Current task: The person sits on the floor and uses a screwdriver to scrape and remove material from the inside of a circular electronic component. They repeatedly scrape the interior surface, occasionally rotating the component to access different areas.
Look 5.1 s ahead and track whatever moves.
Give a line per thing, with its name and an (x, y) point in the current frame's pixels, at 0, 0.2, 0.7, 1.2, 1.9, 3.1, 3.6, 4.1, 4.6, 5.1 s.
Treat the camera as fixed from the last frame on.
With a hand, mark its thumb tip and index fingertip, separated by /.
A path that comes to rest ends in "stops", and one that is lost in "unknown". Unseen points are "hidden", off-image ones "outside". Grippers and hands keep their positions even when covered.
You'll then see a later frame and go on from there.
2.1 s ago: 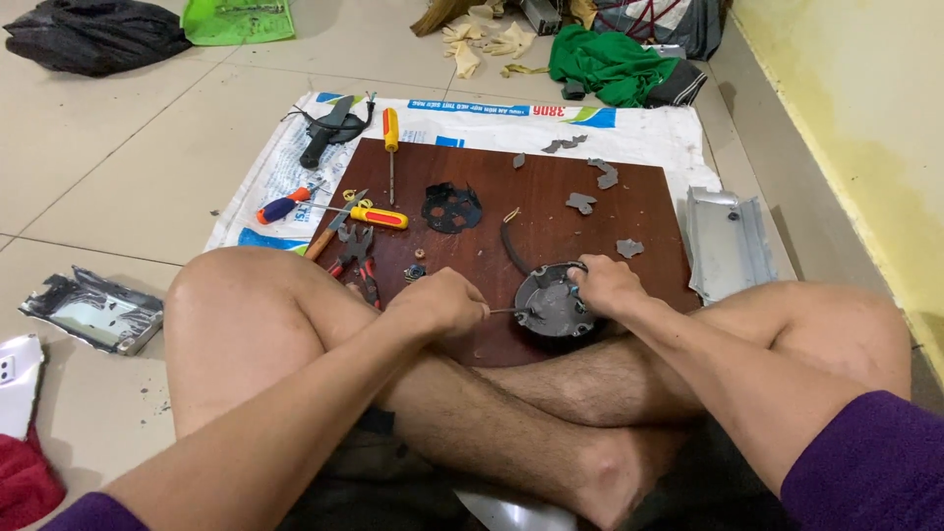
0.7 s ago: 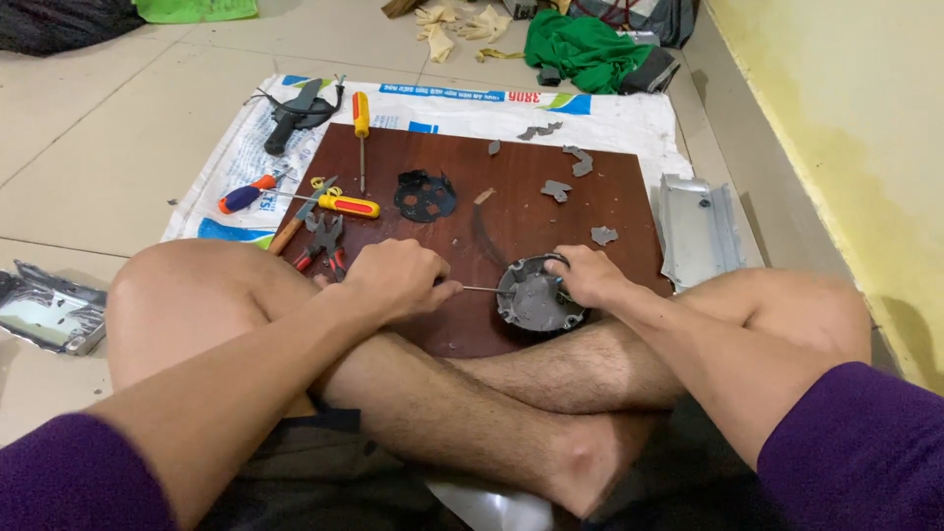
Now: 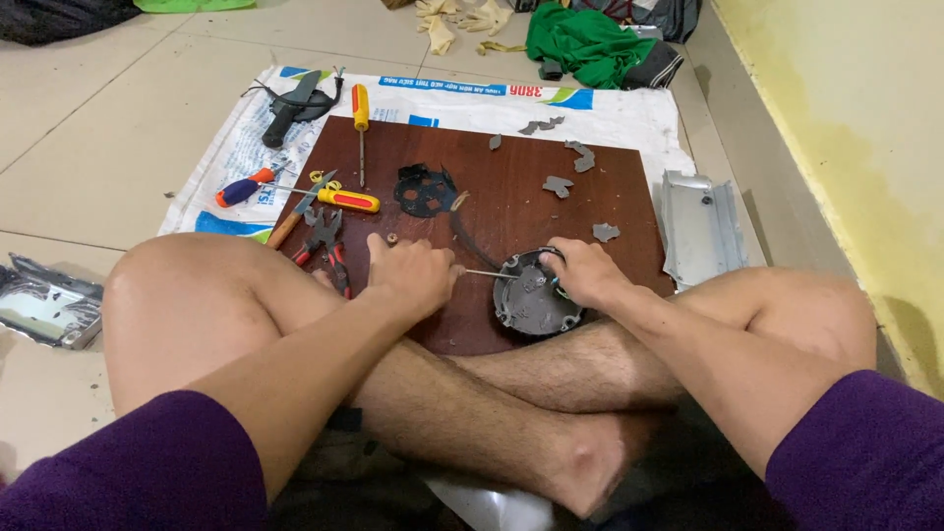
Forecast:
round black metal housing with cable: (535, 296) (532, 295) (524, 297) (518, 296) (513, 291) (509, 294) (507, 296) (515, 300) stops
screwdriver with long steel shaft: (469, 271) (470, 266) (463, 263) (464, 265) (459, 262) (463, 309) (465, 303) (467, 298) (452, 302) (474, 310)
left hand: (450, 268)/(445, 268) (454, 265)/(442, 262) (449, 260)/(429, 254) (448, 263)/(430, 255) (445, 259)/(422, 254) (443, 318)/(441, 325) (450, 334)/(447, 332) (439, 308)/(453, 312) (423, 309)/(443, 314) (446, 332)/(447, 328)
right hand: (545, 258)/(546, 264) (540, 257)/(538, 261) (521, 237)/(534, 222) (527, 288)/(521, 271) (531, 282)/(519, 277) (532, 300)/(546, 249) (539, 302)/(542, 266) (542, 299)/(549, 268) stops

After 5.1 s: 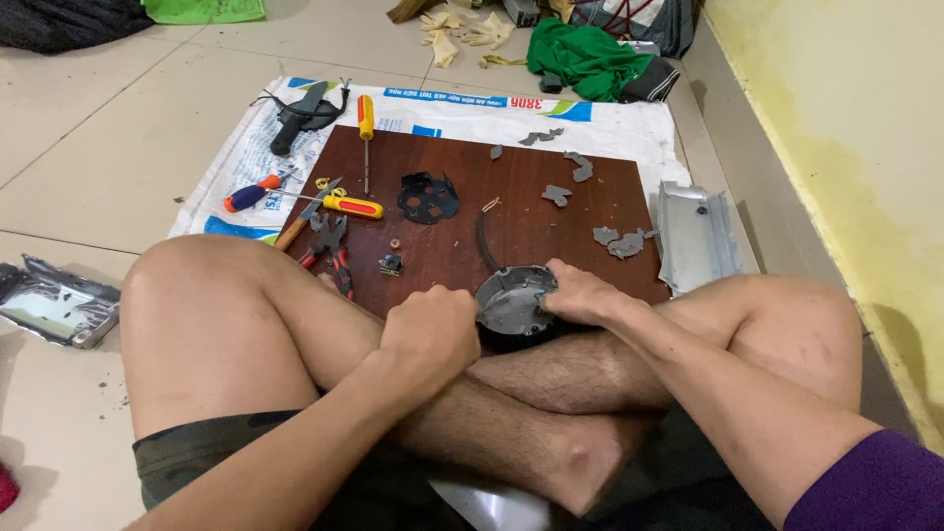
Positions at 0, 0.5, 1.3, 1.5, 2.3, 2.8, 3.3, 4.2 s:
round black metal housing with cable: (518, 305) (517, 306) (514, 303) (516, 306) (514, 304) (513, 305) (520, 281) (516, 280)
screwdriver with long steel shaft: (479, 310) (484, 311) (481, 306) (485, 305) (474, 302) (473, 300) (467, 293) (471, 300)
left hand: (452, 331)/(453, 328) (464, 318)/(477, 323) (465, 315)/(475, 315) (467, 319)/(476, 320) (452, 309)/(468, 313) (451, 310)/(464, 318) (446, 301)/(455, 304) (461, 306)/(459, 301)
right hand: (545, 304)/(548, 278) (545, 306)/(545, 276) (540, 304)/(542, 278) (541, 306)/(542, 279) (544, 302)/(544, 275) (541, 302)/(542, 275) (545, 271)/(566, 246) (550, 290)/(557, 264)

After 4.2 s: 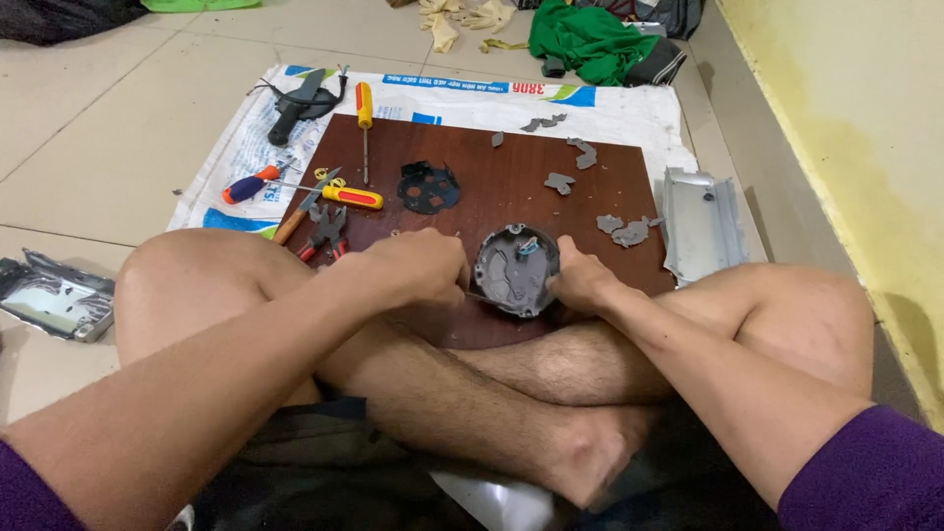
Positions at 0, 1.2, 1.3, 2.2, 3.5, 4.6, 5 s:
round black metal housing with cable: (516, 271) (533, 283) (537, 284) (548, 274) (530, 264) (527, 271) (525, 274)
screwdriver with long steel shaft: (470, 294) (520, 330) (521, 329) (529, 319) (494, 280) (463, 276) (471, 275)
left hand: (459, 300)/(458, 295) (500, 357)/(493, 350) (498, 356)/(491, 359) (500, 348)/(505, 341) (466, 277)/(472, 278) (442, 282)/(461, 285) (462, 274)/(468, 282)
right hand: (551, 281)/(559, 256) (568, 277)/(561, 258) (574, 274)/(567, 257) (587, 274)/(586, 235) (558, 275)/(576, 259) (558, 282)/(572, 265) (553, 284)/(565, 267)

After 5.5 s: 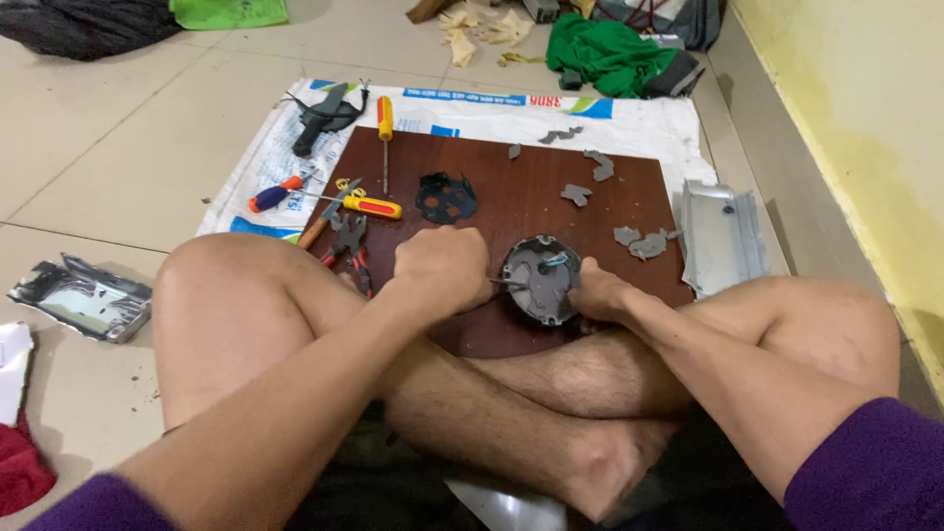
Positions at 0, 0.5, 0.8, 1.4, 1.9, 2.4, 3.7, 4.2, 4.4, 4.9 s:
round black metal housing with cable: (541, 282) (544, 283) (534, 287) (533, 289) (531, 293) (534, 295) (534, 302) (531, 297) stops
screwdriver with long steel shaft: (493, 280) (477, 281) (489, 290) (493, 288) (496, 299) (489, 310) hidden (507, 327) stops
left hand: (471, 281)/(467, 279) (456, 285)/(467, 283) (477, 298)/(482, 292) (472, 274)/(463, 271) (470, 284)/(459, 276) (472, 306)/(467, 312) (490, 300)/(485, 290) (481, 335)/(483, 338) stops
right hand: (563, 300)/(579, 285) (572, 296)/(592, 268) (566, 296)/(575, 272) (564, 299)/(573, 280) (563, 303)/(573, 276) (568, 297)/(577, 280) (565, 304)/(569, 290) (566, 306)/(577, 278) (562, 313)/(574, 283) (555, 314)/(541, 307)

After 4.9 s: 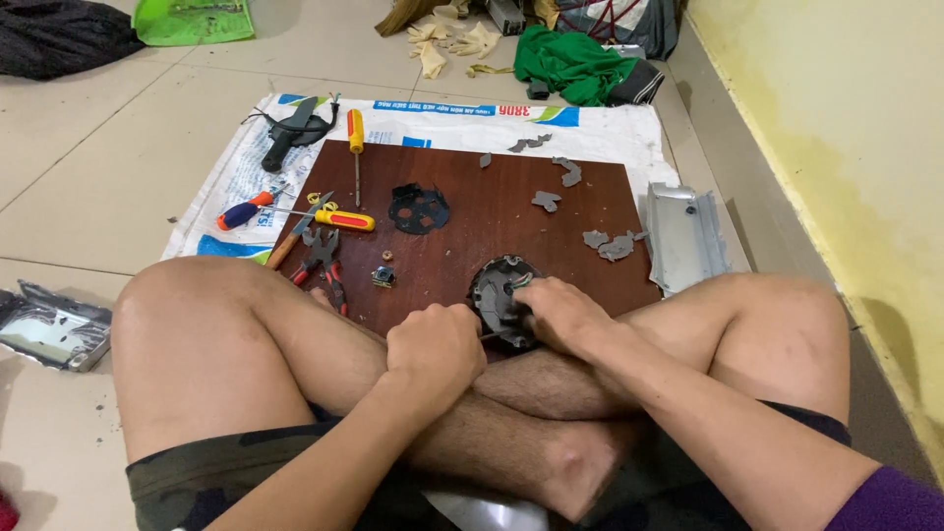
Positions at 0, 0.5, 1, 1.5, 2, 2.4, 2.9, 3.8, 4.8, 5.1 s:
screwdriver with long steel shaft: (485, 338) (486, 337) hidden hidden hidden hidden (466, 318) (464, 329) (461, 317) (456, 300)
gray potting compound fragment: (506, 307) (578, 228) (627, 222) stops
left hand: (458, 340)/(462, 350) (457, 342)/(464, 346) (464, 343)/(450, 338) (456, 361)/(453, 339) (477, 395)/(474, 396) (467, 346)/(464, 356) (438, 316)/(437, 306) (444, 327)/(452, 330) (446, 323)/(447, 325) (434, 315)/(438, 314)
right hand: (533, 318)/(519, 312) (566, 244)/(586, 236) (538, 308)/(544, 293) (541, 304)/(546, 300) (553, 303)/(557, 306) (543, 303)/(559, 297) (540, 301)/(551, 285) (548, 300)/(547, 268) (548, 284)/(539, 268) (546, 285)/(538, 284)

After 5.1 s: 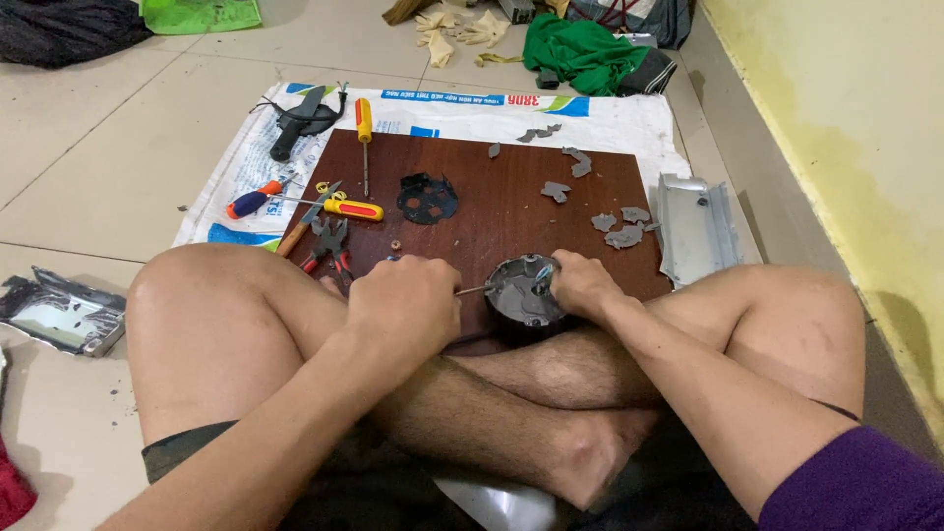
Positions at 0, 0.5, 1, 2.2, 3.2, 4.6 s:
left hand: (440, 305)/(443, 304) (496, 280)/(499, 279) (458, 285)/(459, 284) (475, 292)/(478, 296) (447, 287)/(452, 281) (437, 283)/(434, 289)
right hand: (552, 277)/(544, 276) (554, 283)/(548, 268) (563, 254)/(553, 271) (559, 284)/(552, 260) (555, 277)/(550, 270) (548, 273)/(549, 264)

